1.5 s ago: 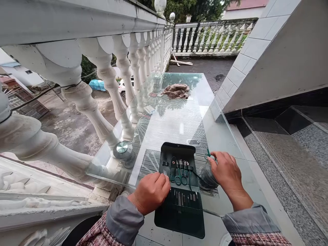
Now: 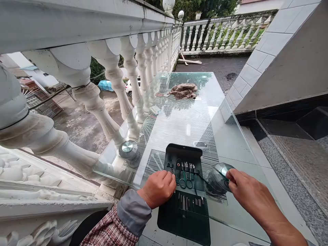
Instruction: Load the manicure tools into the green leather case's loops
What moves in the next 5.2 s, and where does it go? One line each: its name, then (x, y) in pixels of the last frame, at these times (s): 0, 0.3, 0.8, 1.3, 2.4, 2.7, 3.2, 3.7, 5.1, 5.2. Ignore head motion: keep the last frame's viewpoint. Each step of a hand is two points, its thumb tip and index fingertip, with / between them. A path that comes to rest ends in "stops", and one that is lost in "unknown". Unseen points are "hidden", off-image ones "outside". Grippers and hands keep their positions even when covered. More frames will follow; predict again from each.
small green scissors: (223, 176) (223, 176) (224, 176) (223, 176) (209, 179) (204, 180) (187, 181) (175, 181) (169, 179) (169, 179)
left hand: (174, 180)/(175, 178) (172, 179)/(173, 178) (168, 182)/(167, 179) (169, 181)/(169, 179) (180, 184)/(182, 178) (189, 186)/(188, 171) (189, 185)/(187, 182) (179, 181)/(178, 184) (163, 178)/(166, 181) (163, 178)/(166, 181)

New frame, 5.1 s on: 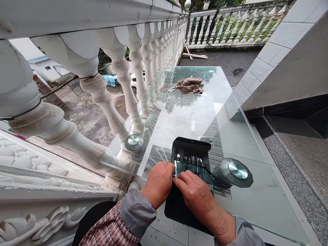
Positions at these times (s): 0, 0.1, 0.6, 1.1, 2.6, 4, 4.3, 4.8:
left hand: (170, 170)/(172, 173) (170, 170)/(172, 173) (170, 169)/(173, 172) (171, 169)/(173, 172) (175, 169)/(178, 170) (173, 173)/(176, 172) stops
right hand: (180, 181)/(175, 186) (179, 181)/(176, 188) (178, 176)/(176, 182) (174, 173)/(175, 180) (180, 178)/(180, 167) (180, 178)/(180, 184) stops

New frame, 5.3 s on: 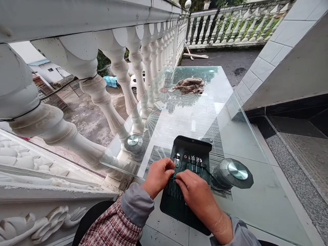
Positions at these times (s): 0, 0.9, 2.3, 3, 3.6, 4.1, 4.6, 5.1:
small green scissors: (175, 172) (175, 169) (174, 166) (176, 165) (176, 165) (176, 166) (176, 157) (176, 157)
left hand: (171, 173)/(174, 172) (170, 174)/(172, 169) (169, 169)/(173, 165) (170, 169)/(173, 164) (172, 169)/(173, 169) (172, 170)/(172, 168) (172, 167)/(174, 167) (181, 166)/(177, 171)
right hand: (178, 178)/(177, 183) (183, 170)/(180, 170) (178, 173)/(173, 164) (189, 169)/(184, 157) (188, 169)/(185, 158) (188, 169)/(185, 158) (204, 171)/(201, 159) (251, 181)/(239, 188)

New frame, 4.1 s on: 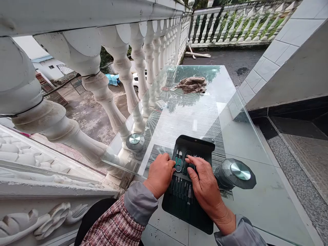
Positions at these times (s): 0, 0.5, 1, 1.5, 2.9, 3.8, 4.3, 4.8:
green leather manicure case: (189, 184) (189, 184) (195, 183) (197, 183) (201, 169) (199, 164) stops
small green scissors: (177, 165) (181, 155) stops
left hand: (174, 169)/(174, 167) (174, 166)/(176, 166) (184, 165)/(179, 171) (198, 188)/(188, 184) (198, 161)/(201, 162) (210, 172)/(211, 168) (209, 178)/(209, 174) (209, 178)/(207, 175)
right hand: (191, 169)/(187, 157) (207, 171)/(204, 159) (255, 182)/(242, 189) (262, 178)/(249, 190) (231, 179)/(226, 176) (217, 207)/(212, 197) (224, 201)/(222, 194) (220, 198)/(219, 194)

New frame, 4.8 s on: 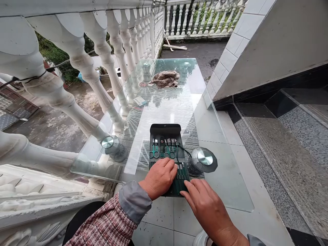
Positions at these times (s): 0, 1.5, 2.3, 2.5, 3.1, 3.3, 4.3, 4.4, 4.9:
thin metal pick with green handle: hidden hidden (182, 169) (182, 169) (182, 169) (182, 169) (178, 166) stops
left hand: (176, 172)/(176, 168) (172, 166)/(176, 164) (170, 167)/(176, 163) (170, 167)/(176, 163) (171, 168)/(176, 163) (171, 168)/(176, 163) (172, 172)/(172, 175) (173, 172)/(172, 175) (172, 173)/(175, 171)
right hand: (183, 189)/(184, 185) (184, 187)/(187, 196) (184, 183)/(188, 189) (187, 184)/(190, 189) (187, 182)/(193, 186) (189, 186)/(193, 188) (181, 165)/(182, 167) (181, 164)/(182, 168) (180, 162)/(184, 168)

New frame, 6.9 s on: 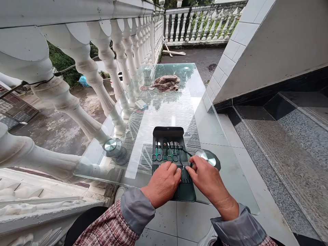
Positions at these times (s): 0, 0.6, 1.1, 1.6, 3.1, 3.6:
thin metal pick with green handle: (184, 168) (184, 167) (192, 164) (204, 169) (182, 168) (185, 168)
right hand: (189, 166)/(190, 164) (189, 166)/(187, 162) (197, 167)/(192, 163) (207, 165)/(204, 160) (186, 167)/(184, 173) (192, 164)/(189, 167)

